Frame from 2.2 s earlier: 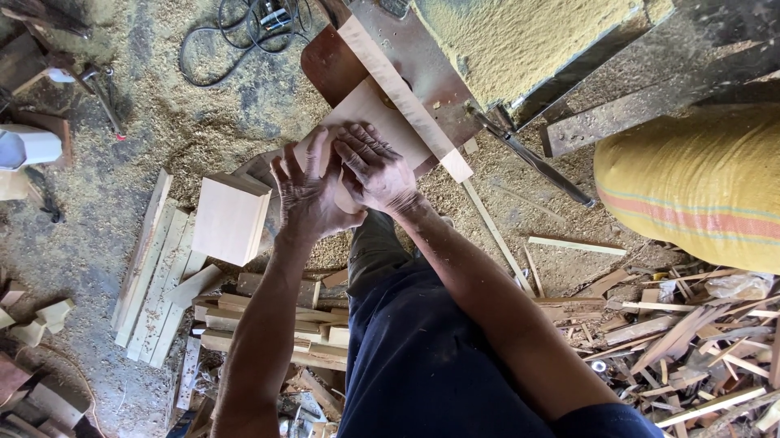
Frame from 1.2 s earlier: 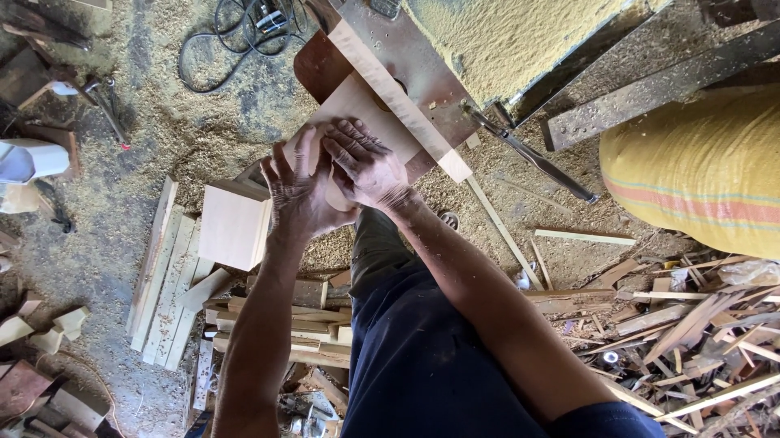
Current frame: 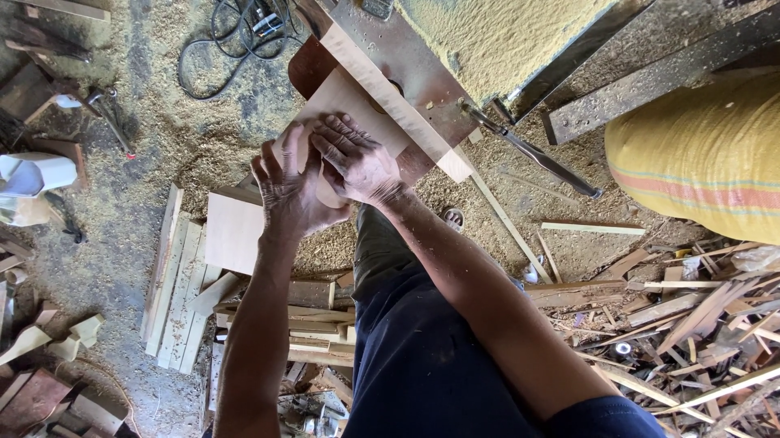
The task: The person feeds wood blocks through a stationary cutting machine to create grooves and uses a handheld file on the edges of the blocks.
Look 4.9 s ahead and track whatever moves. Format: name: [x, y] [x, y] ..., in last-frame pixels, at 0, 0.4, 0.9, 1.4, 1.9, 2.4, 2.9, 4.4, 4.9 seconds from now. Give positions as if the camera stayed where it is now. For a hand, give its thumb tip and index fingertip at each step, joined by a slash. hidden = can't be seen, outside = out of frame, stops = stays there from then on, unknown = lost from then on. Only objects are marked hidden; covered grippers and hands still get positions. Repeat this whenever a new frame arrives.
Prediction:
pale grooved wooden board: [341, 134] [339, 131] [335, 127] [333, 123] [331, 120] [327, 117] [324, 114] [317, 106] [313, 100]
left hand: [353, 203]/[318, 139] [348, 200]/[316, 139] [342, 198]/[312, 134] [341, 195]/[309, 131] [337, 192]/[306, 127] [334, 189]/[301, 123] [329, 185]/[298, 120] [326, 174]/[291, 112] [318, 168]/[285, 106]
right hand: [324, 159]/[309, 138] [321, 157]/[306, 136] [318, 152]/[302, 131] [315, 150]/[299, 127] [312, 148]/[298, 124] [309, 143]/[294, 119] [304, 139]/[290, 115] [295, 131]/[282, 106] [288, 126]/[278, 102]

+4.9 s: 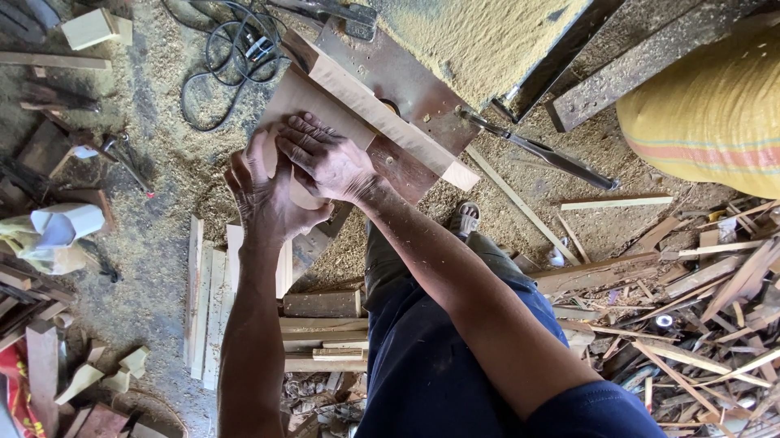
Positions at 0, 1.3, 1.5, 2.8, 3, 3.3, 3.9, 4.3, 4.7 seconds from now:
pale grooved wooden board: [310, 135] [367, 411] [403, 422] [418, 365] [408, 311] [402, 249] [404, 230] [398, 221] [393, 217]
left hand: [324, 200]/[284, 146] outside/[311, 424] outside [397, 362]/[384, 354] [373, 308]/[369, 305] [376, 280]/[370, 274] [388, 256]/[372, 251] [377, 247]/[364, 245] [375, 242]/[361, 242]
right hand: [290, 164]/[276, 143] [409, 404]/[394, 396] [452, 424]/[430, 398] [432, 370]/[419, 361] [408, 353]/[399, 336] [400, 279]/[392, 258] [393, 249]/[391, 227] [389, 236]/[383, 220] [387, 232]/[381, 217]

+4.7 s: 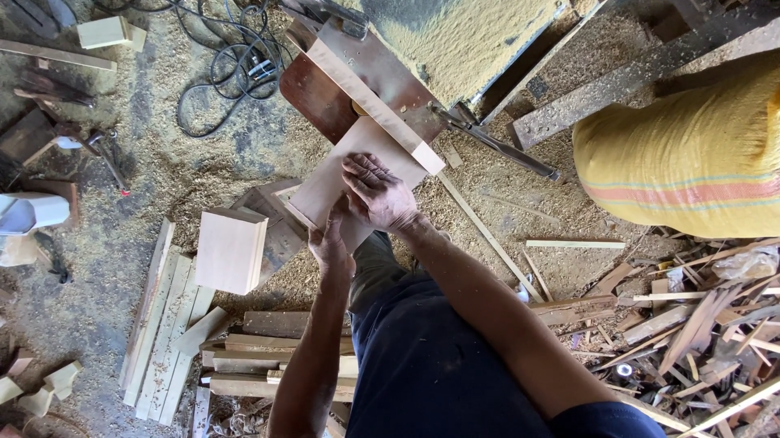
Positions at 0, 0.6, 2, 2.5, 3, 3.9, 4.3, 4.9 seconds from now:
pale grooved wooden board: [357, 183] [353, 180] [347, 173] [345, 168] [340, 168] [330, 157] stops
left hand: [338, 205]/[326, 207] [332, 202]/[320, 203] [326, 201]/[316, 201] [324, 190]/[314, 192] [323, 197]/[312, 199] [315, 184]/[301, 184] [315, 196]/[303, 196] [314, 204]/[303, 204]
right hand: [349, 193]/[345, 177] [346, 189]/[341, 172] [341, 183]/[334, 165] [339, 179]/[332, 162] [333, 174]/[327, 160] [323, 166]/[315, 151] [321, 162]/[312, 146] [318, 158]/[309, 140]

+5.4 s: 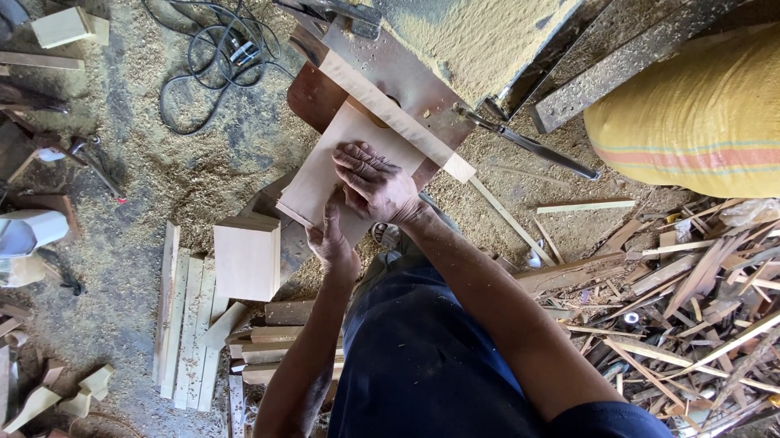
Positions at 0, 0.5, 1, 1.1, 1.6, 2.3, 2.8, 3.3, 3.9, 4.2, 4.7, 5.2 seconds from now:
pale grooved wooden board: [350, 170] [347, 167] [342, 163] [340, 163] [337, 160] [333, 155] [329, 152] [327, 149] [324, 146] [322, 145] stops
left hand: [331, 216]/[319, 215] [326, 213]/[314, 212] [322, 204]/[311, 205] [321, 204]/[310, 206] [318, 202]/[306, 202] [314, 196]/[304, 194] [307, 197]/[299, 199] [307, 193]/[297, 193] [301, 191]/[293, 191] [299, 190]/[291, 190] stops
right hand: [346, 187]/[336, 171] [342, 184]/[332, 167] [338, 182]/[328, 166] [337, 182]/[328, 166] [334, 179]/[324, 162] [329, 174]/[318, 157] [326, 171]/[314, 154] [323, 168]/[312, 151] [320, 165]/[309, 148] [318, 163]/[306, 146] [315, 162]/[303, 144] [312, 160]/[301, 143]

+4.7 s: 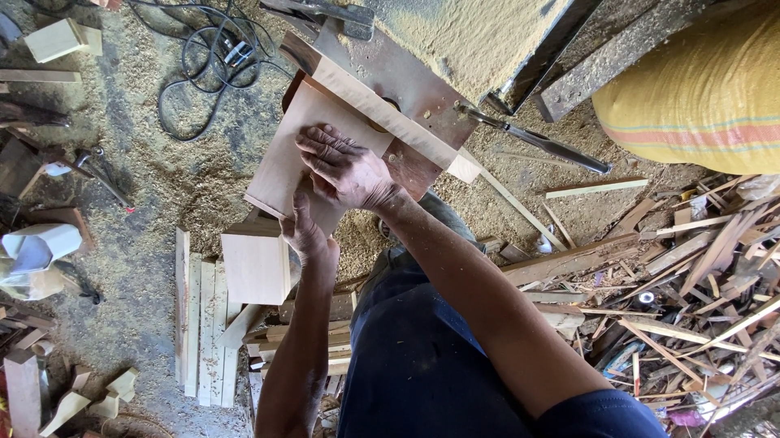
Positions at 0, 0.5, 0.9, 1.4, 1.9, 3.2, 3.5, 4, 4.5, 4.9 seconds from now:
pale grooved wooden board: [317, 152] [315, 150] [313, 150] [311, 148] [299, 141] [321, 400] [347, 427] [382, 387] [401, 425] outside
left hand: [298, 198]/[288, 198] [297, 200]/[287, 198] [296, 197]/[287, 194] [293, 196]/[283, 193] [278, 182]/[271, 184] [289, 374]/[303, 344] [323, 429]/[345, 393] [388, 396]/[432, 368] [347, 395]/[352, 350] outside/[360, 435]
right hand: [313, 174]/[299, 156] [310, 172]/[297, 155] [308, 172]/[295, 153] [305, 169]/[292, 152] [292, 160]/[280, 143] outside outside outside outside outside

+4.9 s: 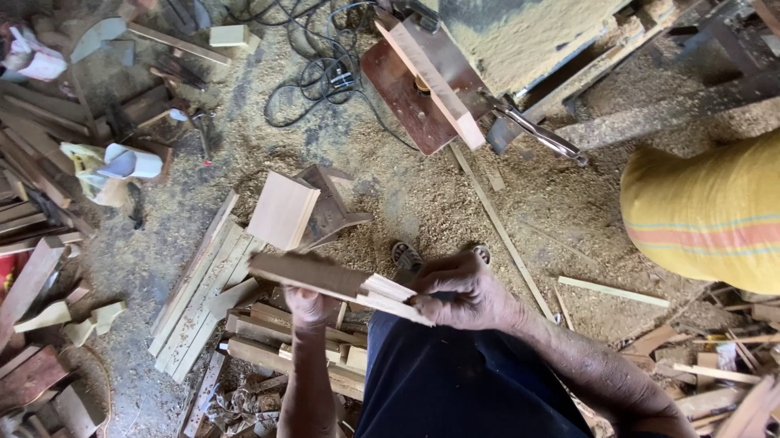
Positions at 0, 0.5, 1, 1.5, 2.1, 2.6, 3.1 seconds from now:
pale grooved wooden board: [341, 286] [353, 292] [357, 225] [245, 31] outside outside outside
left hand: [314, 282]/[317, 259] [278, 303]/[292, 285] [308, 255]/[316, 231] [211, 56]/[220, 48] outside outside [258, 57]/[253, 62]
right hand: [412, 304]/[415, 304] [458, 264]/[441, 248] [458, 220]/[436, 200] [417, 199]/[405, 192] [385, 113]/[379, 112] [380, 118]/[376, 116] [386, 159]/[379, 154]

